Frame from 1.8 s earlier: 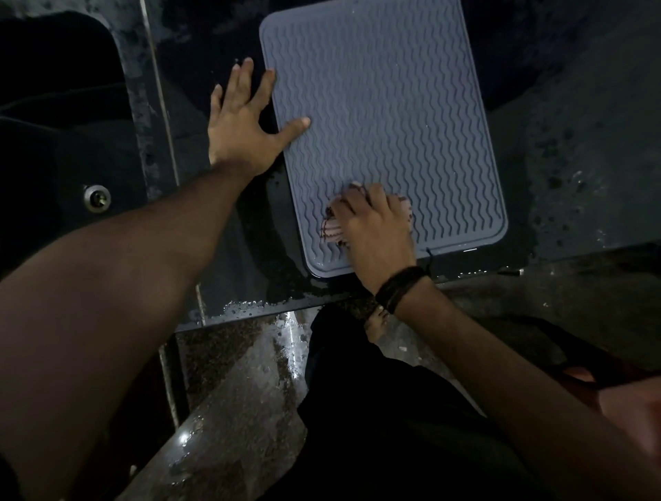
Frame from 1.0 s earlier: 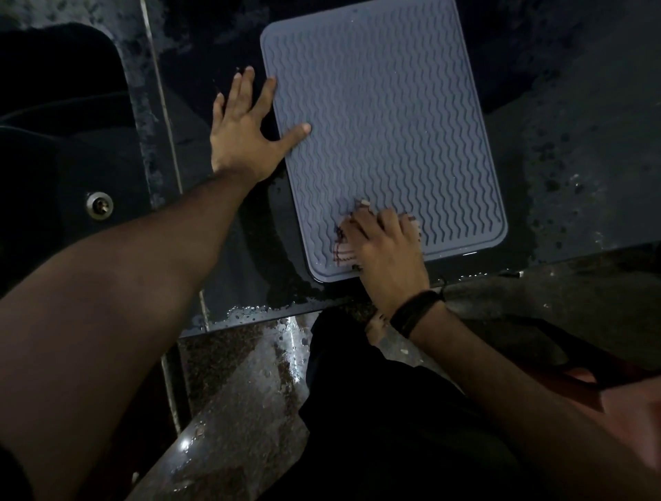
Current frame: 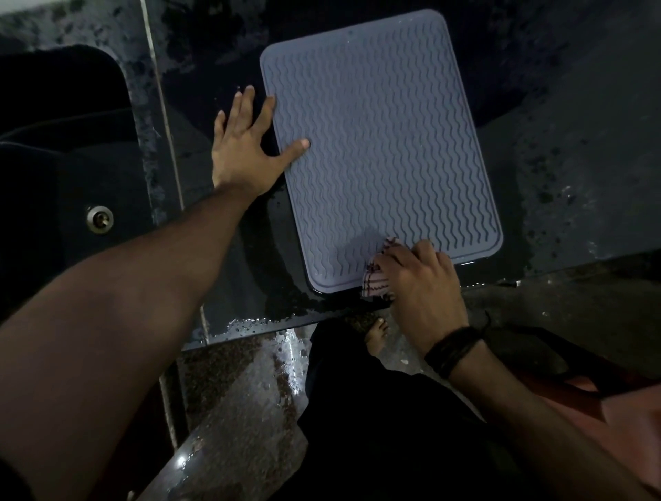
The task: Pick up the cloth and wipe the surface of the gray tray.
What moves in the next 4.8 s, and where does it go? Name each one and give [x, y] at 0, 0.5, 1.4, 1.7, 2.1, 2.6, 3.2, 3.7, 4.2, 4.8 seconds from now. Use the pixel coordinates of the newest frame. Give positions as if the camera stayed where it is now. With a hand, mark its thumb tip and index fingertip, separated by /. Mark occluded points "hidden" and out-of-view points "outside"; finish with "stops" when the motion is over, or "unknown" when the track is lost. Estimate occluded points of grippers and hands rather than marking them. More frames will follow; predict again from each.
red and white checked cloth: [403, 271] [400, 257] [391, 258] [355, 206] [380, 273] [332, 251] [347, 168] [375, 213] [349, 158] [321, 99]
left hand: [302, 141]/[267, 95] [303, 141]/[267, 94] [302, 140]/[266, 94] [302, 141]/[267, 95] [303, 140]/[267, 93] [302, 140]/[266, 95] [302, 140]/[266, 95] [299, 137]/[266, 95] [285, 130]/[265, 96] [288, 132]/[265, 95]
right hand: [409, 292]/[385, 263] [407, 275]/[383, 243] [392, 272]/[366, 245] [344, 233]/[335, 199] [380, 287]/[359, 263] [324, 270]/[313, 243] [337, 184]/[330, 154] [361, 231]/[353, 205] [341, 175]/[330, 148] [312, 112]/[304, 87]

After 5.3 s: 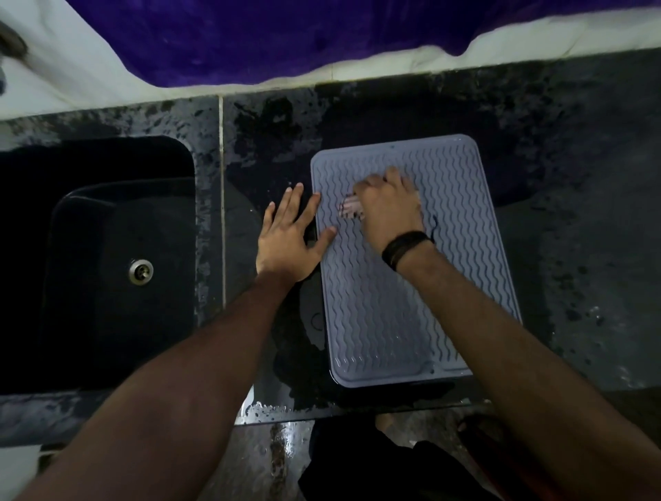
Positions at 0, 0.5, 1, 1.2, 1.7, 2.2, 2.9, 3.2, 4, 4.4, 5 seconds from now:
red and white checked cloth: [378, 198] [383, 214] [357, 162] [407, 153] [387, 173] [384, 185] [399, 251] [399, 280] [404, 358] [403, 334] [427, 359]
left hand: [330, 227]/[312, 192] [330, 227]/[312, 191] [330, 227]/[313, 192] [330, 226]/[313, 192] [337, 230]/[313, 192] [338, 233]/[313, 192] [341, 236]/[313, 192] stops
right hand: [369, 210]/[362, 190] [370, 223]/[366, 204] [344, 166]/[343, 154] [392, 163]/[399, 145] [373, 176]/[373, 166] [373, 193]/[369, 175] [386, 262]/[380, 240] [388, 293]/[380, 268] [404, 376]/[388, 347] [398, 350]/[384, 323] [424, 379]/[408, 348]

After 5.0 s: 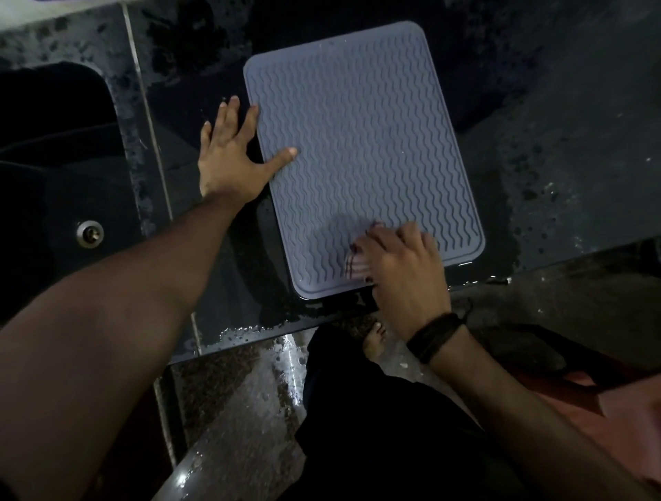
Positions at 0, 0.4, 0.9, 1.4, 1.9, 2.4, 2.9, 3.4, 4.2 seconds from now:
red and white checked cloth: [388, 253] [388, 249] [375, 220] [407, 271] [374, 253] [356, 220] [384, 274] [363, 191] [348, 158]
right hand: [387, 271]/[369, 247] [390, 263]/[370, 239] [361, 242]/[356, 210] [409, 285]/[383, 260] [371, 265]/[353, 240] [345, 238]/[335, 211] [381, 287]/[361, 268] [353, 206]/[344, 182] [339, 169]/[330, 144]

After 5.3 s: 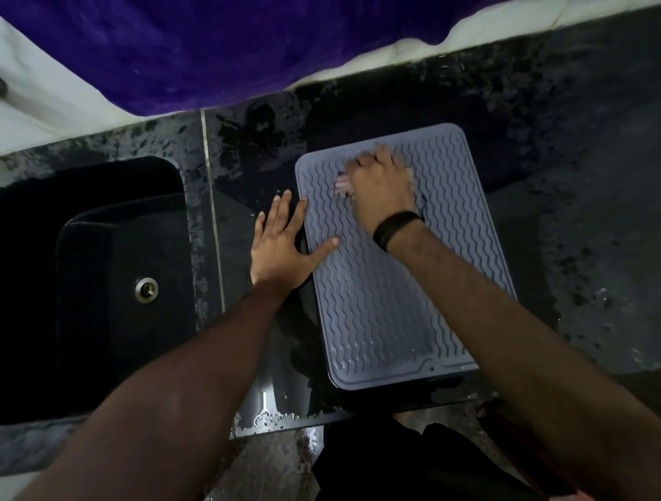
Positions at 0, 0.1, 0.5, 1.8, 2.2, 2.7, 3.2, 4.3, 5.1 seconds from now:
red and white checked cloth: [373, 179] [358, 160] [397, 145] [409, 248] [444, 324] [441, 353] [431, 329] [474, 364] [471, 379]
right hand: [361, 191]/[355, 166] [351, 171]/[344, 150] [387, 158]/[390, 139] [392, 260]/[392, 236] [425, 340]/[422, 312] [439, 364]/[421, 335] [419, 338]/[411, 311] [469, 374]/[451, 347] [465, 389]/[449, 364]

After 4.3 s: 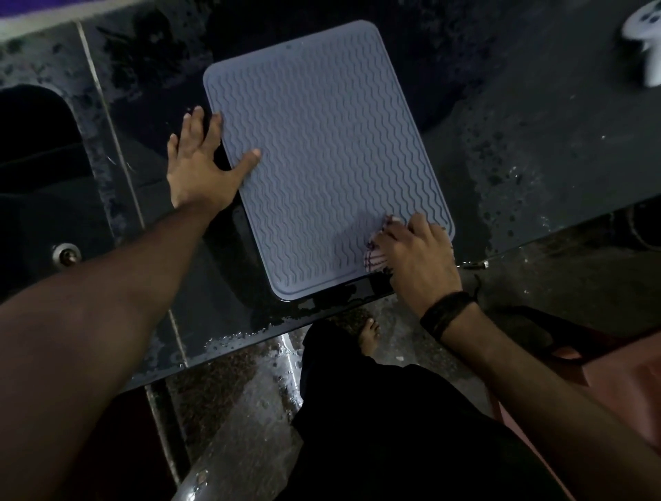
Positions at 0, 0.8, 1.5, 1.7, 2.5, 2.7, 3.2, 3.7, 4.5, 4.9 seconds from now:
red and white checked cloth: [406, 247] [404, 261] [393, 241] [397, 242] [353, 154] [321, 100] [345, 132] [338, 44] [374, 29] [309, 52]
right hand: [401, 255]/[385, 238] [399, 270]/[384, 253] [390, 258]/[373, 235] [390, 258]/[378, 242] [339, 168]/[338, 146] [313, 113]/[306, 91] [332, 148]/[327, 126] [325, 58]/[333, 45] [362, 48]/[367, 28] [290, 63]/[298, 45]

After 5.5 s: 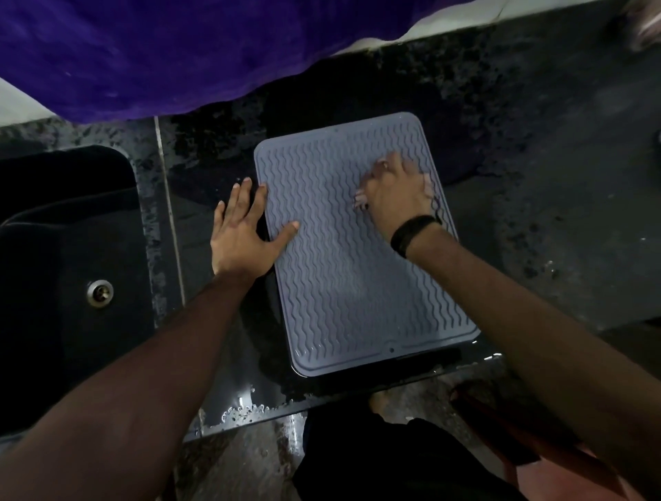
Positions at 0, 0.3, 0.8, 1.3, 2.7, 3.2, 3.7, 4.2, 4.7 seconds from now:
red and white checked cloth: [393, 188] [391, 155] [414, 247] [405, 253] [432, 321] [447, 301] [463, 322] [445, 304] [469, 307]
left hand: [292, 222]/[258, 184] [292, 223]/[258, 184] [293, 222]/[257, 184] [293, 222]/[258, 183] [294, 225]/[260, 187] [294, 223]/[260, 182] [386, 284]/[363, 223] [397, 271]/[364, 221] [397, 272]/[366, 221]
right hand: [373, 202]/[376, 181] [378, 163]/[382, 150] [400, 257]/[393, 236] [395, 264]/[389, 242] [415, 328]/[411, 305] [431, 303]/[420, 282] [452, 328]/[436, 311] [429, 307]/[420, 290] [459, 318]/[446, 296]

